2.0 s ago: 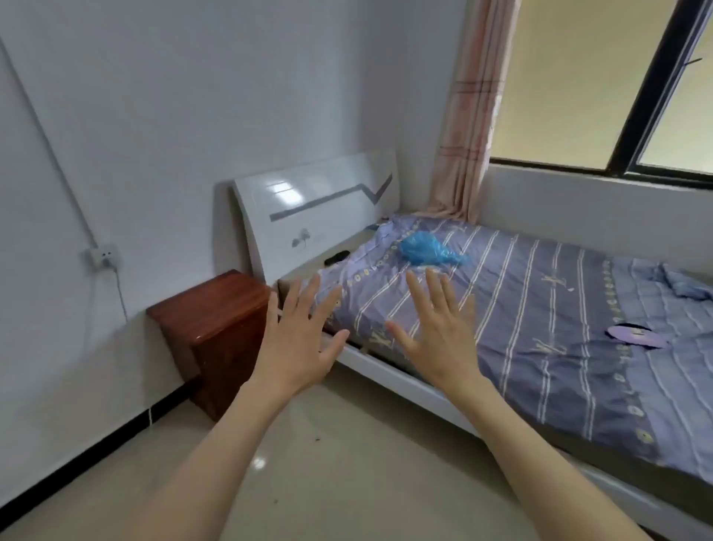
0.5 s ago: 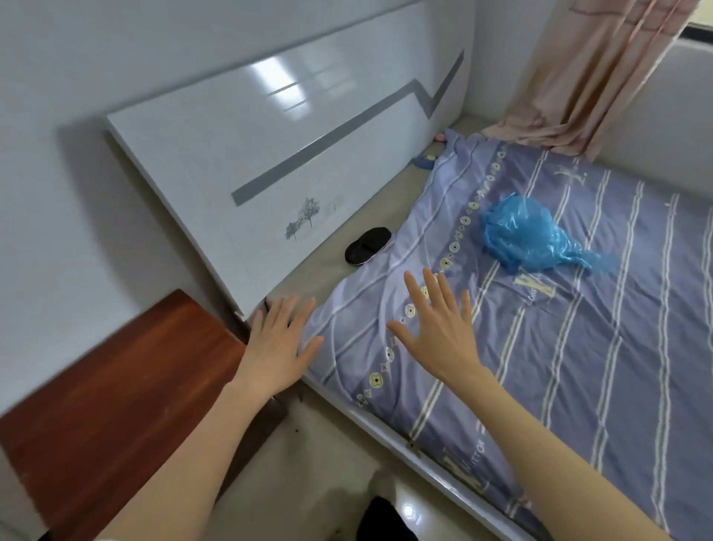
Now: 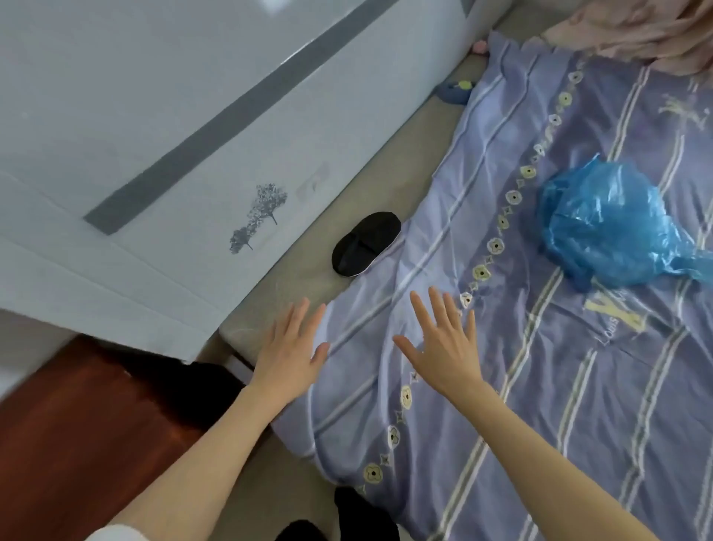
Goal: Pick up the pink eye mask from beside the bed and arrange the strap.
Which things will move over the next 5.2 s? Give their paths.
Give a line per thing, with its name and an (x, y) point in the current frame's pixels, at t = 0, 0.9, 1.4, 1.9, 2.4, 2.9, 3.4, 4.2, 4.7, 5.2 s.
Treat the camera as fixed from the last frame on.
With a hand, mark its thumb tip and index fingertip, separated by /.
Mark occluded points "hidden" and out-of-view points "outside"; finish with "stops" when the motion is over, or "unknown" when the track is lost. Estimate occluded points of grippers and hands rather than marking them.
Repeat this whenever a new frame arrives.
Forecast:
pink eye mask: (367, 243) (365, 245) (333, 280) (294, 224) (315, 130) (288, 136) (215, 185) (93, 290) outside outside
left hand: (327, 340)/(321, 300) (343, 268)/(343, 267) (311, 270)/(323, 269) (243, 259)/(236, 258) (158, 196)/(147, 232) (76, 126)/(54, 24) (139, 123)/(143, 49) (4, 234)/outside outside outside
right hand: (396, 333)/(415, 290) (384, 313)/(396, 291) (336, 271)/(357, 232) (308, 228)/(316, 238) (339, 110)/(333, 131) (309, 160)/(297, 124) (231, 173)/(277, 198) (162, 252)/(163, 247) outside outside

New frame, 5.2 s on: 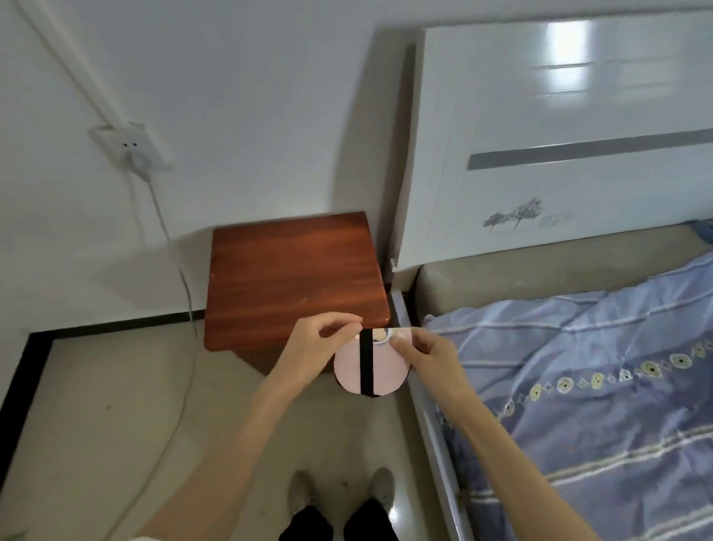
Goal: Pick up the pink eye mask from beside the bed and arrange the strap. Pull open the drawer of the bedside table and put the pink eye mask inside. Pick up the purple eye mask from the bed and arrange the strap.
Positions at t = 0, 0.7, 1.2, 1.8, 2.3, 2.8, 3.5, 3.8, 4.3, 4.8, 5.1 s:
pink eye mask: (371, 361) (354, 367) (352, 359) (358, 398) (344, 414) (280, 356) (263, 358) (266, 358) (266, 358) hidden hidden
wooden bedside table drawer: hidden (311, 341) (314, 341) (312, 360) (309, 362) (314, 365) (316, 365) (327, 358) (327, 358) (327, 358) hidden
left hand: (360, 327)/(367, 323) (263, 358)/(230, 339) (270, 355)/(231, 336) (263, 379)/(219, 379) (264, 386)/(229, 382) (265, 390)/(231, 385) (259, 389)/(230, 384) (240, 388)/(229, 371) (373, 521)/(385, 460) outside unknown
right hand: (392, 339)/(384, 342) (358, 351)/(374, 324) (358, 345)/(371, 321) (364, 384)/(375, 361) (353, 395)/(353, 394) (292, 361)/(294, 354) (280, 358)/(283, 354) (283, 381)/(292, 358) outside/(474, 512) unknown

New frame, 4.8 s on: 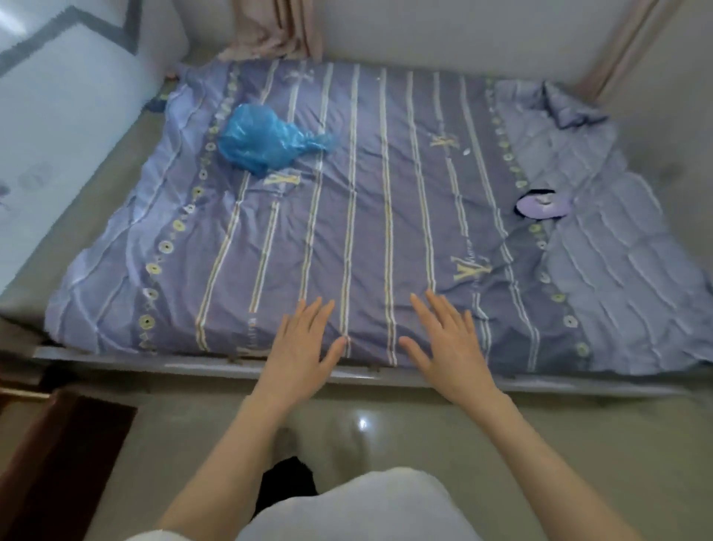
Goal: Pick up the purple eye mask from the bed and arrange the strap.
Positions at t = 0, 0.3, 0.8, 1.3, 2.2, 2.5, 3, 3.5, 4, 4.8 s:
purple eye mask: (544, 204) (544, 204) (544, 204) (544, 204) (545, 200) (581, 201) (644, 179) (693, 143) outside outside
left hand: (342, 337)/(330, 299) (482, 313)/(476, 281) (596, 259)/(589, 238) (586, 245)/(576, 231) (537, 211)/(542, 200) (566, 200)/(564, 198) (633, 170)/(633, 172) (700, 131)/(697, 124) outside outside
right hand: (401, 338)/(411, 294) (546, 325)/(566, 290) (668, 273)/(685, 252) (643, 243)/(646, 227) (578, 251)/(581, 238) (593, 232)/(595, 219) (663, 175)/(649, 179) (701, 154)/(684, 136) outside outside

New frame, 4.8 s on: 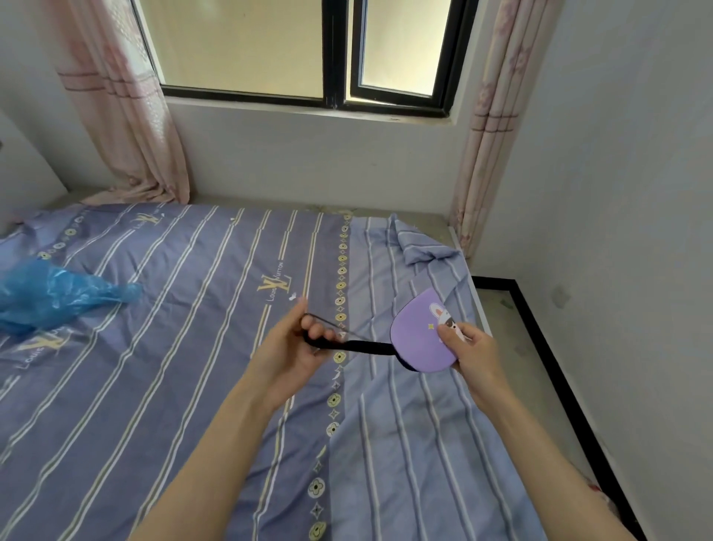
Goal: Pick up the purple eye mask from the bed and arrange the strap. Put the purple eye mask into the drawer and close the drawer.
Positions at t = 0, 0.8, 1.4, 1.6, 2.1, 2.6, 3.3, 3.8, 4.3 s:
purple eye mask: (426, 332) (370, 395) (280, 395) (160, 498) outside hidden outside outside outside
left hand: (310, 299)/(312, 327) (361, 345)/(368, 342) (246, 389)/(250, 385) (115, 521)/(137, 500) unknown
right hand: (437, 326)/(436, 335) (369, 366)/(389, 387) (290, 416)/(287, 405) (219, 500)/(206, 507) outside unknown

